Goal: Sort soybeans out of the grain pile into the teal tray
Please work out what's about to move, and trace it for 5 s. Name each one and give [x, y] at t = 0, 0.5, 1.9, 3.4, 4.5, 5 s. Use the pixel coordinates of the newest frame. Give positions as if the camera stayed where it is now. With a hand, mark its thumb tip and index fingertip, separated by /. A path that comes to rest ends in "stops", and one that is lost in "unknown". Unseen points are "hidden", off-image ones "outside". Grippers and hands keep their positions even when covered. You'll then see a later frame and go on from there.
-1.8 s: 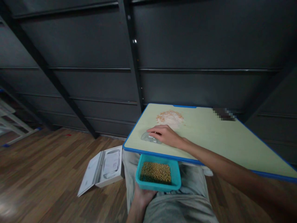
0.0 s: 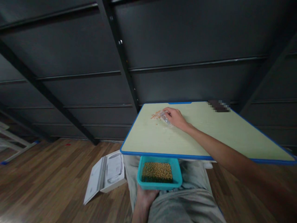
clear plastic protractor: [165, 118] [166, 115] [162, 120] [155, 124] [144, 115] [140, 129]
left hand: [149, 172]/[152, 167] [149, 171]/[153, 167] [149, 170]/[154, 165] [150, 170]/[154, 165] [151, 170]/[156, 166] [142, 170]/[149, 166]
right hand: [166, 113]/[162, 111] [167, 111]/[164, 109] [162, 116]/[159, 115] [156, 121]/[152, 120] [143, 113]/[142, 114] [142, 128]/[142, 130]

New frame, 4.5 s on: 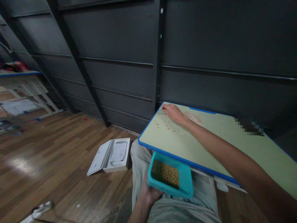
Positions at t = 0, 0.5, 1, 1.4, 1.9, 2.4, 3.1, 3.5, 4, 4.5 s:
teal plastic tray: [170, 175] [164, 169] [167, 171] [170, 172] [169, 171] [166, 169] stops
clear plastic protractor: [163, 111] [158, 125] [163, 133] [168, 118] [164, 124] [170, 126] [170, 126] [169, 125] [166, 132] [164, 126]
left hand: [159, 167]/[165, 166] [151, 164]/[158, 163] unknown
right hand: [163, 110]/[162, 110] [161, 125]/[160, 126] [170, 134]/[166, 134] [171, 116]/[170, 118] [168, 122]/[167, 124] [173, 125]/[170, 126] [172, 125]/[168, 124] [171, 125]/[167, 124] [169, 132]/[164, 131] [166, 125]/[164, 127]

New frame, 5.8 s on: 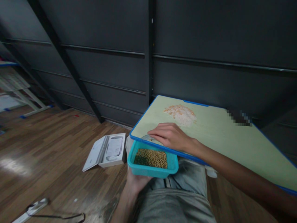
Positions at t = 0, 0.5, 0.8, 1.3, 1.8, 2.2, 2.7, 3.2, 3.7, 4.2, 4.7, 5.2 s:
teal plastic tray: hidden [157, 161] [161, 164] [167, 169] [162, 166] stops
clear plastic protractor: [149, 138] [162, 136] [166, 146] [178, 122] [176, 122] [176, 123] [178, 128] [178, 131] [163, 141] [155, 132] [177, 116] [181, 114]
right hand: [152, 137]/[147, 136] [167, 135]/[162, 133] [173, 147]/[166, 144] [182, 120]/[178, 118] [180, 122]/[176, 121] [180, 123]/[175, 122] [181, 126]/[177, 125] [180, 130]/[175, 128] [165, 138]/[160, 135] [157, 130]/[152, 127] [179, 114]/[175, 111] [184, 111]/[180, 109]

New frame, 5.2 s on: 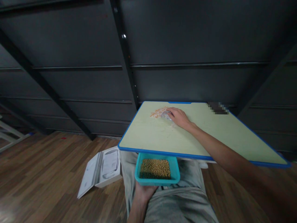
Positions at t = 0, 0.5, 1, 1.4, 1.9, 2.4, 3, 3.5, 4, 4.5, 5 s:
clear plastic protractor: [167, 116] [168, 115] [165, 116] [163, 117] [159, 121] [155, 139] [154, 142] [153, 146] [156, 147] [165, 119] [186, 109]
right hand: [169, 113]/[165, 112] [170, 112]/[166, 110] [167, 114]/[163, 112] [164, 115]/[160, 114] [160, 119]/[155, 118] [156, 135]/[152, 134] [153, 139]/[149, 138] [152, 141]/[148, 140] [153, 143]/[150, 142] [166, 116]/[162, 116] [188, 104]/[187, 102]

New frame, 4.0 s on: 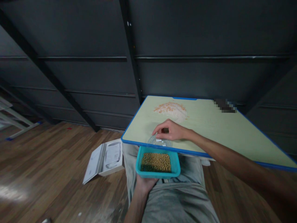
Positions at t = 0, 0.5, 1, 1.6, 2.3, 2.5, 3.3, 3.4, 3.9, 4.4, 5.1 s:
clear plastic protractor: [159, 142] [169, 115] [191, 105] [190, 107] [185, 105] [183, 106] [185, 106] [185, 106] [183, 108] [184, 109] [186, 108]
right hand: [156, 138]/[153, 137] [170, 111]/[166, 112] [193, 100]/[192, 98] [194, 104]/[193, 101] [188, 103]/[185, 101] [187, 104]/[183, 102] [188, 103]/[186, 102] [188, 103]/[185, 102] [186, 106]/[183, 106] [188, 105]/[185, 106] [190, 103]/[187, 103]

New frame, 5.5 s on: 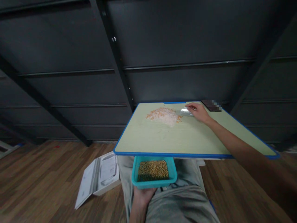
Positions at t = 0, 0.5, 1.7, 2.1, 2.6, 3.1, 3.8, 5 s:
teal plastic tray: [154, 171] [155, 173] [155, 173] [155, 173] [155, 173] [155, 173] [155, 173] [176, 169]
clear plastic protractor: [186, 111] [184, 114] [183, 116] [183, 117] [182, 116] [181, 118] [180, 119] [179, 123]
left hand: [142, 174]/[144, 166] [144, 176]/[145, 167] [143, 175]/[144, 167] [143, 174]/[144, 170] [143, 174]/[145, 168] [143, 175]/[145, 168] [144, 174]/[145, 168] [167, 162]/[171, 155]
right hand: [187, 109]/[185, 108] [186, 111]/[184, 110] [185, 113]/[183, 113] [184, 115]/[182, 114] [182, 113]/[181, 113] [181, 115]/[180, 115] [180, 117]/[179, 116] [178, 120]/[176, 120]

